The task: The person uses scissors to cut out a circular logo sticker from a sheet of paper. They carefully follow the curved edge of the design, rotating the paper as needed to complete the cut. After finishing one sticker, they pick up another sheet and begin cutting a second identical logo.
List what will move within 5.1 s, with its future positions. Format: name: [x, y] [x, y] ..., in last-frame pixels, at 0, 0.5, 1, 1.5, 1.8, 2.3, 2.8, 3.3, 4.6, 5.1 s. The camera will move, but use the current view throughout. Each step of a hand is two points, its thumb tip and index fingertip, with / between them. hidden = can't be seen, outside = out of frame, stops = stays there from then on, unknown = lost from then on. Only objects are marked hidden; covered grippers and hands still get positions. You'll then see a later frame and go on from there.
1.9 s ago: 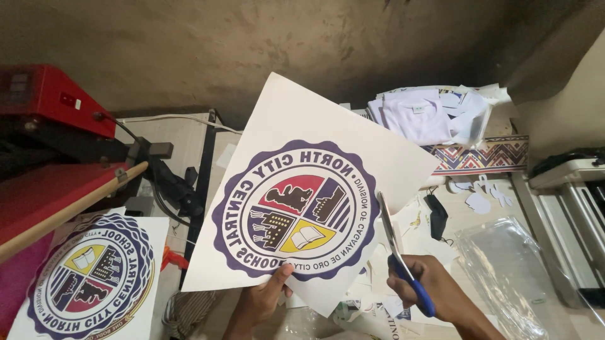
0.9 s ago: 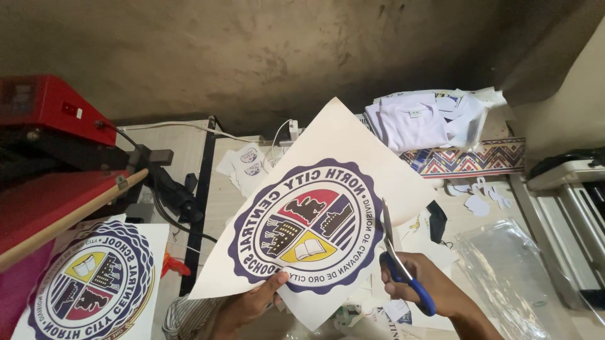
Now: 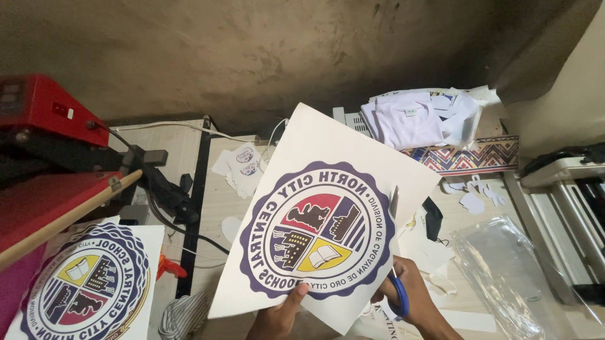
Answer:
paper sheet with round school logo: [318, 234] [307, 227] [312, 230] [310, 231] [311, 233] [317, 238] [314, 235] [321, 237] [317, 251] [320, 252]
left hand: [304, 284]/[301, 263] [280, 270]/[285, 256] [271, 266]/[276, 254] [269, 266]/[273, 254] [273, 269]/[277, 254] [283, 278]/[286, 264] [272, 272]/[276, 260] [279, 269]/[287, 254] [270, 275]/[279, 253] [275, 279]/[282, 258]
right hand: [370, 275]/[368, 277] [380, 278]/[387, 288] [389, 292]/[394, 293] [399, 287]/[407, 287] [397, 289]/[407, 291] [384, 289]/[386, 291] [387, 284]/[395, 292] [389, 280]/[388, 278] [400, 301]/[399, 288] [388, 289]/[384, 290]

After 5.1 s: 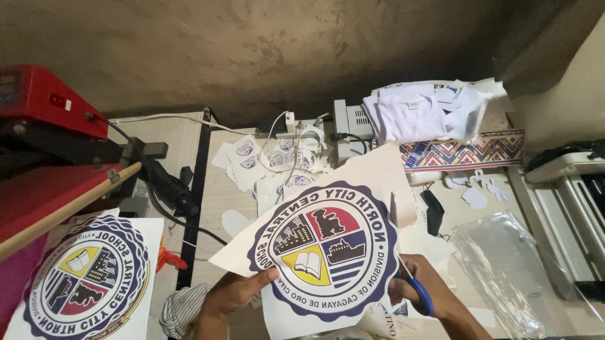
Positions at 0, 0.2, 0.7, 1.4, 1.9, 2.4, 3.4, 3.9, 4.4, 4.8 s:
paper sheet with round school logo: [320, 244] [321, 244] [315, 245] [304, 222] [310, 227] [320, 217] [317, 219] [315, 222] [315, 227] [318, 234]
blue-handled scissors: [400, 258] [399, 259] [399, 257] [393, 254] [375, 260] [383, 255] [388, 257] [393, 259] [387, 259] [387, 263]
left hand: [276, 270]/[283, 249] [276, 271]/[284, 253] [268, 269]/[278, 247] [243, 265]/[267, 246] [242, 266]/[269, 243] [306, 272]/[301, 245] [290, 263]/[301, 264] [290, 264]/[302, 266] [296, 270]/[310, 276] [303, 279]/[314, 275]
right hand: [389, 281]/[385, 282] [391, 283]/[381, 281] [395, 280]/[402, 288] [387, 281]/[398, 287] [366, 279]/[373, 287] [371, 280]/[378, 281] [375, 282]/[378, 282] [389, 287]/[391, 288] [375, 283]/[379, 289] [367, 281]/[370, 293]

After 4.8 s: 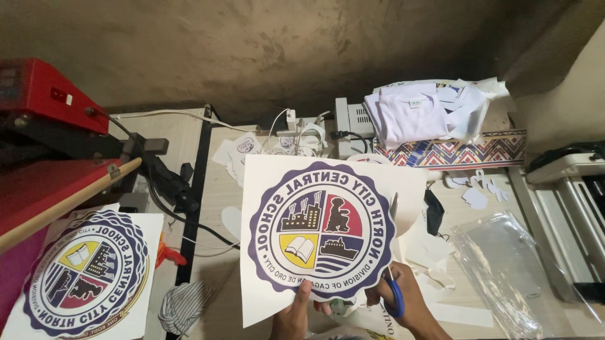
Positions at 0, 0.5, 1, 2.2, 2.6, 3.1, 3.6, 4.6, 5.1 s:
paper sheet with round school logo: [320, 232] [315, 227] [307, 225] [315, 232] [316, 239] [319, 239] [329, 242] [317, 234] [314, 237]
blue-handled scissors: [389, 263] [391, 255] [397, 258] [407, 256] [399, 262] [398, 263] [402, 269] [403, 260] [408, 259]
left hand: [306, 277]/[317, 273] [298, 273]/[308, 266] [282, 266]/[293, 268] [277, 265]/[286, 260] [278, 270]/[287, 264] [286, 276]/[295, 269] [300, 281]/[307, 272] [269, 262]/[272, 246] [265, 261]/[271, 246]
right hand: [369, 280]/[372, 292] [376, 274]/[382, 285] [386, 281]/[395, 290] [405, 283]/[417, 287] [396, 294]/[392, 284] [385, 283]/[392, 290] [377, 281]/[376, 277] [398, 292]/[401, 290] [406, 286]/[417, 288]

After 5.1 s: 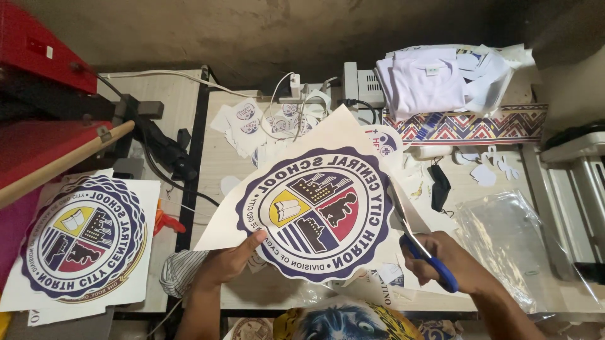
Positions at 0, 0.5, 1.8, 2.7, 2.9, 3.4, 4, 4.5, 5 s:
paper sheet with round school logo: [315, 211] [315, 212] [334, 223] [311, 222] [307, 222] [300, 194] [344, 200] [323, 173] [316, 197]
blue-handled scissors: [410, 236] [414, 237] [411, 239] [422, 239] [422, 239] [413, 238] [395, 240] [409, 237] [399, 241]
left hand: [264, 233]/[270, 218] [263, 233]/[270, 217] [287, 252]/[291, 235] [255, 240]/[258, 215] [250, 239]/[258, 220] [200, 244]/[240, 202] [303, 217]/[326, 208] [302, 226]/[299, 199] [288, 230]/[292, 223]
right hand: [407, 262]/[418, 265] [413, 265]/[421, 268] [385, 256]/[381, 244] [421, 267]/[437, 269] [425, 266]/[432, 268] [410, 266]/[427, 272] [392, 264]/[399, 267] [398, 260]/[406, 266] [391, 269]/[397, 270]

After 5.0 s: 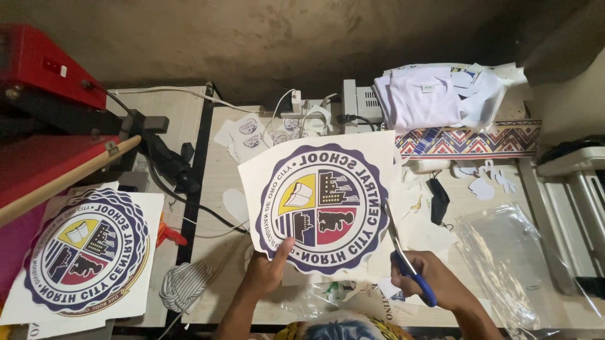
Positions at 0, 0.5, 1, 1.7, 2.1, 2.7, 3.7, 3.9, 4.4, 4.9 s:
paper sheet with round school logo: [317, 208] [320, 222] [323, 230] [319, 230] [307, 225] [302, 222] [313, 233] [319, 235] stops
blue-handled scissors: [399, 251] [400, 250] [403, 255] [401, 251] [408, 253] [415, 255] [402, 253] stops
left hand: [289, 241]/[293, 234] [292, 254]/[298, 249] [305, 268]/[315, 269] [294, 267]/[301, 259] [276, 259]/[280, 249] [265, 251]/[270, 244] [280, 261]/[283, 249] [284, 266]/[288, 253] [287, 265]/[296, 257] [280, 260]/[284, 253]
right hand: [391, 280]/[397, 281] [393, 279]/[395, 278] [385, 276]/[378, 272] [386, 272]/[388, 278] [400, 278]/[407, 282] [414, 285]/[429, 289] [392, 281]/[398, 287] [384, 279]/[383, 281] [378, 275]/[380, 277] [389, 278]/[385, 274]

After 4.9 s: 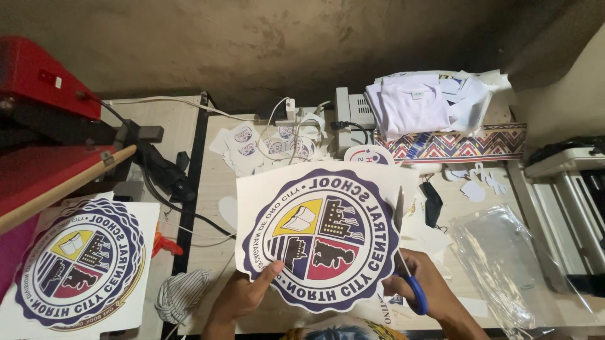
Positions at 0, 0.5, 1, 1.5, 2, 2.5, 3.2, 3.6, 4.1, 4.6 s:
paper sheet with round school logo: [316, 236] [312, 233] [307, 236] [313, 241] [316, 244] [319, 245] [308, 243] [306, 247] [300, 208] [310, 206]
blue-handled scissors: [399, 252] [405, 250] [415, 252] [409, 252] [405, 255] [407, 264] [416, 250] [428, 252] [408, 249] [401, 254]
left hand: [278, 262]/[283, 255] [272, 258]/[276, 248] [263, 253]/[271, 245] [269, 257]/[276, 246] [273, 259]/[277, 248] [276, 264]/[284, 253] [260, 257]/[269, 243] [256, 259]/[265, 244] [224, 258]/[265, 216] [271, 234]/[281, 227]
right hand: [387, 277]/[383, 273] [403, 282]/[405, 281] [421, 284]/[435, 285] [408, 291]/[419, 286] [396, 281]/[395, 282] [387, 280]/[383, 275] [419, 281]/[438, 283] [441, 286]/[445, 283] [404, 278]/[421, 285] [395, 285]/[406, 286]

